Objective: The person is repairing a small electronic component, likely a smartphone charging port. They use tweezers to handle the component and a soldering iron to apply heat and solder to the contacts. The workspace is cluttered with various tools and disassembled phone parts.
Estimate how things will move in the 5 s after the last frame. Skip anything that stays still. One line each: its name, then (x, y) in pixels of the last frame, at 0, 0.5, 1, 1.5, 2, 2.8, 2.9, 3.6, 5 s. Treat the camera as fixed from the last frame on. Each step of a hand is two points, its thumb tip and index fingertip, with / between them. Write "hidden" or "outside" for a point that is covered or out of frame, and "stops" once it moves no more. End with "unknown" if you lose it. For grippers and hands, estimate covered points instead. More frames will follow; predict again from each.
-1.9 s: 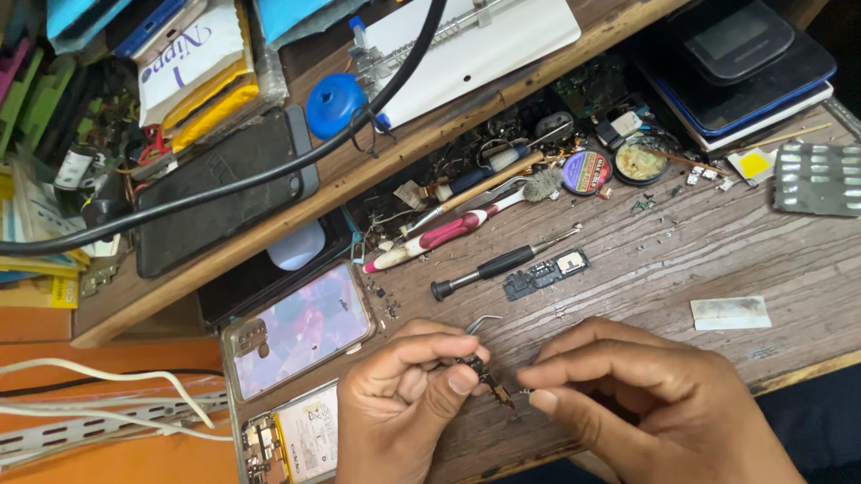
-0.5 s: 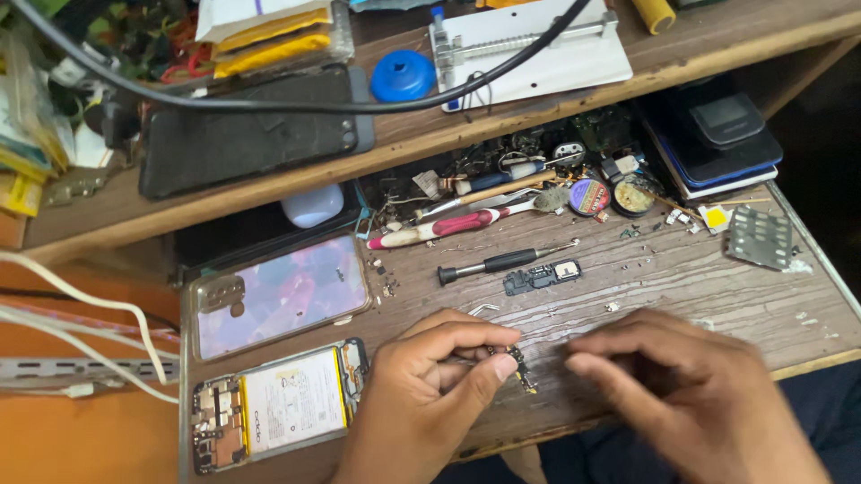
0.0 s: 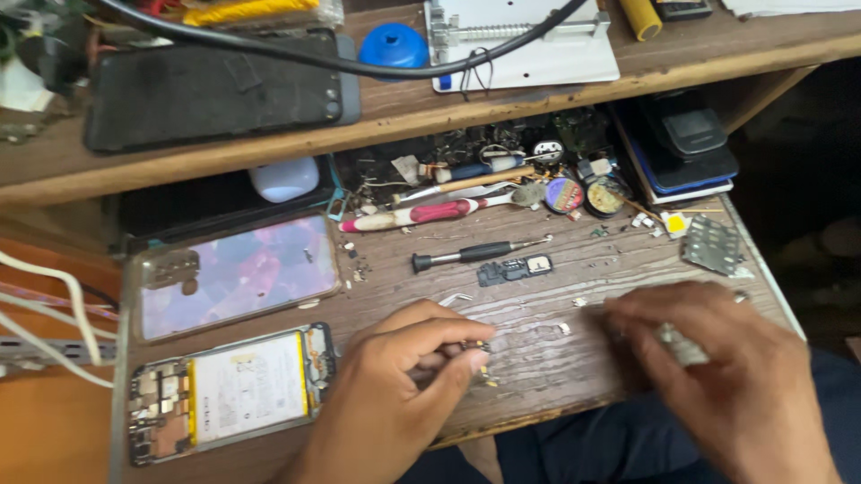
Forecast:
small charging circuit board: (482, 366) (461, 371) (462, 357) (462, 343) stops
tiny silver charging port: (580, 301) (580, 301) (580, 301) (580, 301) (580, 301) (580, 301) (580, 301) (524, 366) (521, 367)
curved metal tweezers: (452, 300) (452, 300) (452, 300) (431, 290) (499, 358) (506, 364) (508, 364) (505, 368) (500, 365)
flat rectangular metal blade: (682, 346) (682, 346) (682, 346) (637, 323) (636, 320) (648, 332) (641, 326) (572, 358) (541, 359)
left hand: (478, 362)/(485, 342) (455, 366)/(472, 334) (462, 361)/(460, 331) (409, 321)/(416, 291) (453, 388)/(480, 357) (472, 387)/(483, 356) (475, 390)/(485, 358) (475, 391)/(482, 362) (475, 386)/(476, 360)
right hand: (635, 328)/(624, 294) (607, 314)/(599, 287) (526, 377)/(532, 358) (663, 349)/(653, 312) (646, 340)/(646, 306) (672, 336)/(639, 290) (670, 349)/(639, 294) (600, 374)/(594, 340) (559, 365)/(563, 350)

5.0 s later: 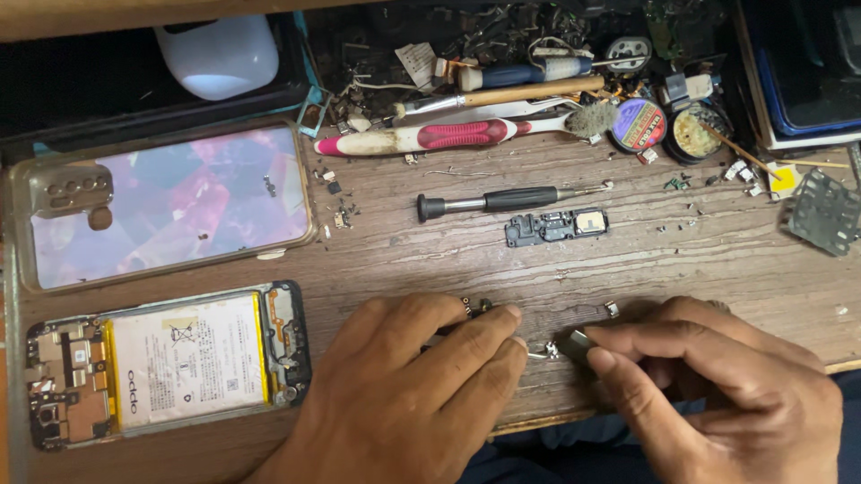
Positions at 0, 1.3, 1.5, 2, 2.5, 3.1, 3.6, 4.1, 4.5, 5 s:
right hand: (600, 353)/(609, 335) (594, 352)/(594, 328) (595, 351)/(595, 327) (595, 348)/(595, 324) (595, 351)/(595, 327) (597, 346)/(600, 323) stops

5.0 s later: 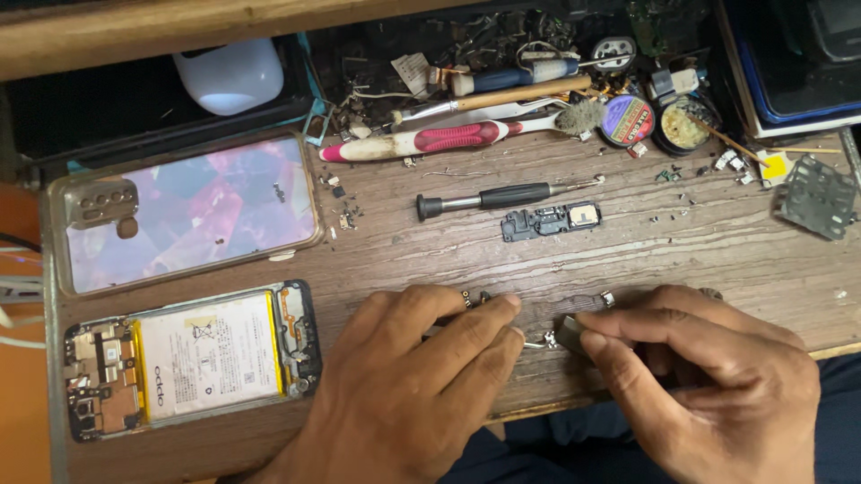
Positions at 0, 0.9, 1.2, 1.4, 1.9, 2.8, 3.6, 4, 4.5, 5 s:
left hand: (499, 384)/(506, 337) (498, 363)/(509, 324) stops
right hand: (595, 336)/(596, 312) (593, 325)/(591, 309) stops

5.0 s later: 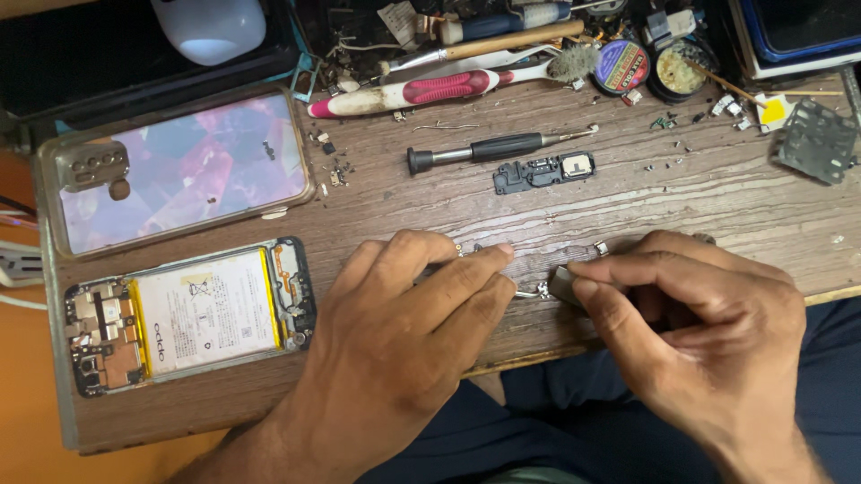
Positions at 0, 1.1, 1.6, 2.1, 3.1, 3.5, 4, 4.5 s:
flat rectangular metal blade: (562, 282) (562, 282) (563, 281) (563, 282) (608, 274) (599, 292) (610, 303) (582, 277)
right hand: (582, 279)/(582, 267) (580, 280)/(580, 270) (584, 278)/(584, 268) (586, 282)/(585, 270) (623, 281)/(629, 245) (602, 312)/(607, 287) (601, 312)/(597, 280) (595, 296)/(590, 274)

